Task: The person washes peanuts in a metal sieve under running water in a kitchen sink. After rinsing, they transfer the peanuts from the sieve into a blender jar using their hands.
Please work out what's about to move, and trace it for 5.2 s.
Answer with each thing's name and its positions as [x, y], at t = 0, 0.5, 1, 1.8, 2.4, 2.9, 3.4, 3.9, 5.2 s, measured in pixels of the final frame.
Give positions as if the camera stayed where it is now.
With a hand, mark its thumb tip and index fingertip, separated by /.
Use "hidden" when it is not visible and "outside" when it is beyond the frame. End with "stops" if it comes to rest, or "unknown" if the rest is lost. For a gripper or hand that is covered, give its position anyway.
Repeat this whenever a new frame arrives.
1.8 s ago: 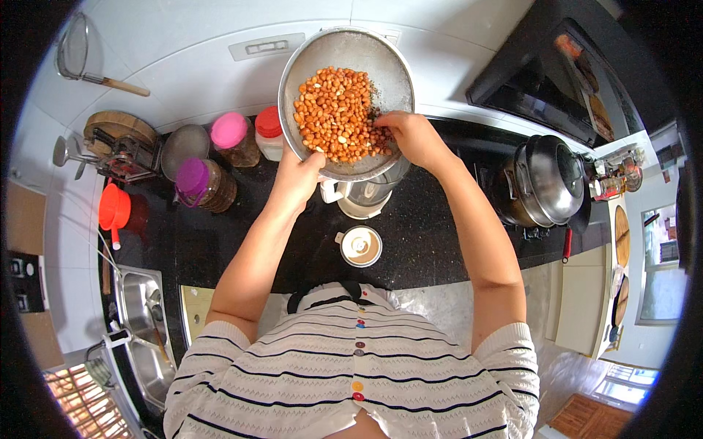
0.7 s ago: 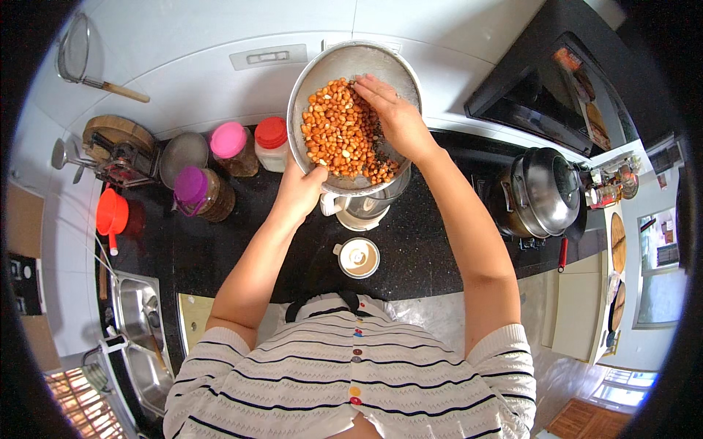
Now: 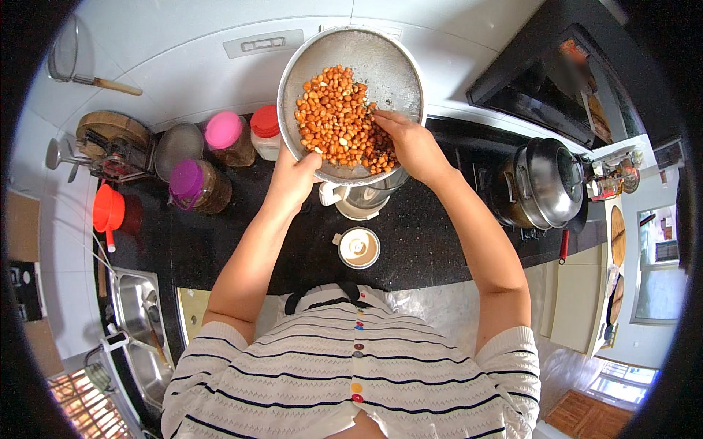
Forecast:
left hand: [316, 157]/[311, 125] [313, 150]/[306, 120] [314, 149]/[303, 118] [317, 143]/[309, 113] [316, 142]/[308, 111] [313, 137]/[307, 109] [312, 137]/[303, 109] [312, 140]/[304, 111] [313, 142]/[305, 115]
right hand: [398, 137]/[379, 116] [401, 136]/[385, 119] [405, 142]/[387, 132] [395, 129]/[377, 116] [359, 161]/[381, 128] [375, 162]/[381, 141] [395, 105]/[384, 92] [400, 148]/[381, 134] [395, 133]/[375, 121]

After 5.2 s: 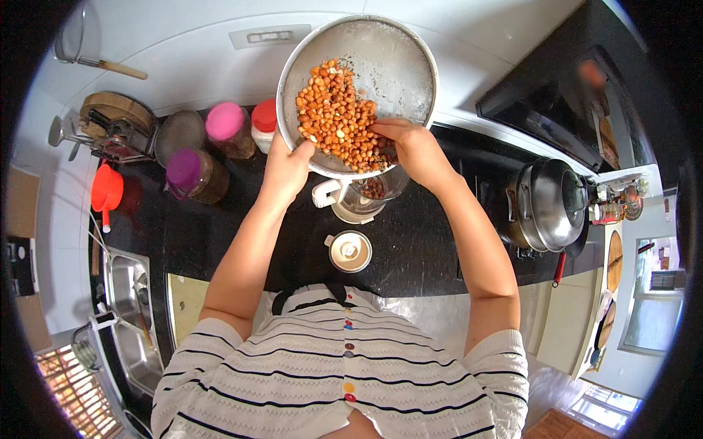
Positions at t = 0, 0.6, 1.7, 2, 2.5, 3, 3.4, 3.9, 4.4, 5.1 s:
right hand: [397, 140]/[378, 125] [407, 156]/[384, 144] [403, 156]/[380, 141] [404, 126]/[379, 104] [382, 105]/[351, 74] [407, 129]/[385, 110] [403, 143]/[381, 123] [407, 160]/[387, 142] [362, 164]/[361, 158] [384, 152]/[378, 138]

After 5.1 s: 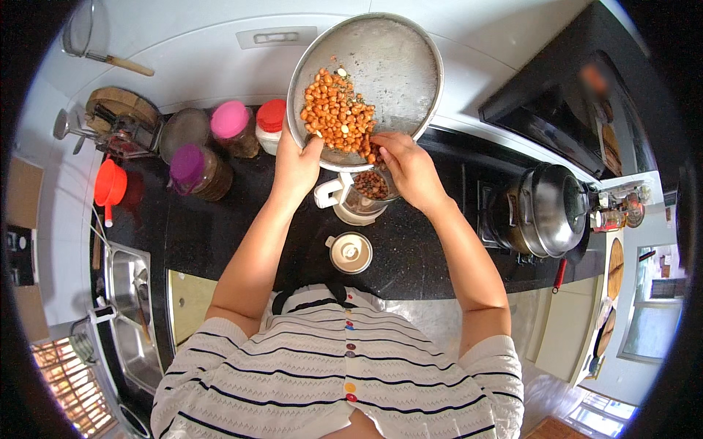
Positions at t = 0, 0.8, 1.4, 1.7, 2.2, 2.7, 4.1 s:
pile of wet peanuts and grains: [338, 114] [326, 105] [342, 111] [348, 126] [344, 129] [358, 130] [354, 132]
right hand: [384, 153]/[379, 139] [324, 136]/[314, 119] [349, 150]/[341, 137] [348, 110]/[336, 95] [366, 117]/[342, 88] [386, 107]/[376, 72] [393, 136]/[367, 104]

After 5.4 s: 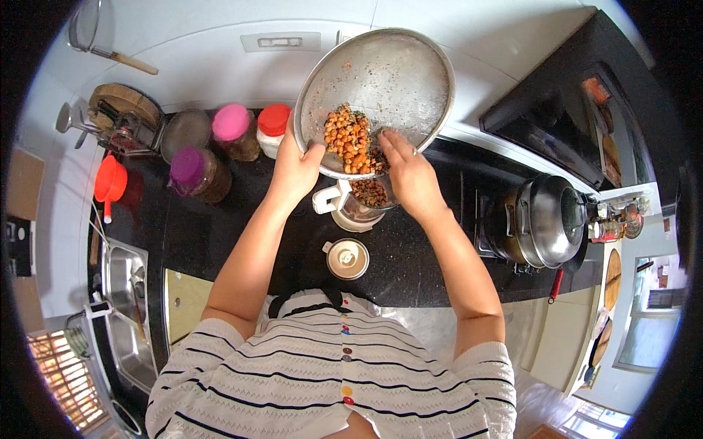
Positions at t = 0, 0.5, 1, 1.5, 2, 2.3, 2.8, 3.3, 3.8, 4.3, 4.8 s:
round metal mesh sieve: [373, 103] [379, 101] [375, 99] [378, 99] [378, 100] [374, 101] [374, 104] [377, 105] [378, 108] [382, 109] [386, 112]
pile of wet peanuts and grains: [351, 140] [349, 136] [343, 141] [364, 188] [353, 145] [353, 144] [356, 153] [360, 153] [356, 155] [350, 166] [367, 190]
right hand: [399, 162]/[388, 135] [389, 154]/[372, 126] [367, 155]/[343, 128] [342, 139]/[325, 94] [366, 114]/[354, 70] [376, 137]/[359, 111] [392, 166]/[375, 144] [397, 175]/[392, 142] [385, 175]/[376, 141] [365, 180]/[352, 149] [387, 185]/[375, 160]

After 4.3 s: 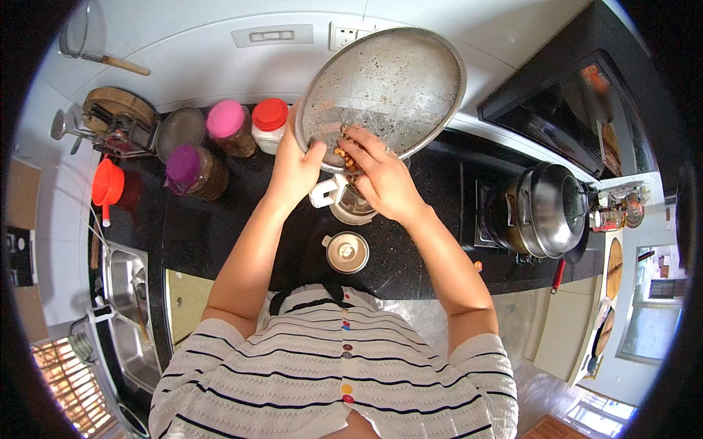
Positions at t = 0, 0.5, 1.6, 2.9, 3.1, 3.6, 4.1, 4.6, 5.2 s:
round metal mesh sieve: [380, 100] [384, 103] [388, 101] [379, 90] [385, 95] [387, 93] [391, 90] [393, 95] [385, 95]
pile of wet peanuts and grains: [348, 159] [366, 183] stops
right hand: [364, 173]/[350, 142] [386, 178]/[374, 152] [374, 183]/[371, 156] [397, 93]/[379, 82] [399, 74]/[383, 61] [383, 75]/[365, 59] [357, 82]/[338, 72] [355, 103]/[336, 104] [381, 129]/[364, 132]

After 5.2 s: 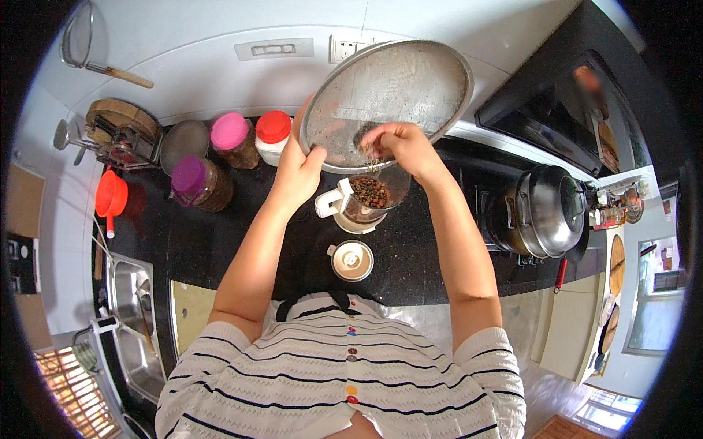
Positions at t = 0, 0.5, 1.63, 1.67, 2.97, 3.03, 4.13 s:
round metal mesh sieve: [386, 106] [382, 107] [341, 85] [340, 85] [364, 94] [364, 94] [320, 80]
left hand: [319, 153]/[320, 100] [317, 158]/[314, 104] [291, 152]/[276, 108] [290, 152]/[275, 109] [307, 159]/[300, 111] [308, 157]/[299, 111] [278, 144]/[273, 116]
right hand: [383, 140]/[366, 142] [389, 143]/[372, 134] [374, 205]/[362, 195] [373, 204]/[363, 193] [391, 155]/[386, 119] [385, 163]/[381, 128] [367, 192]/[378, 183]

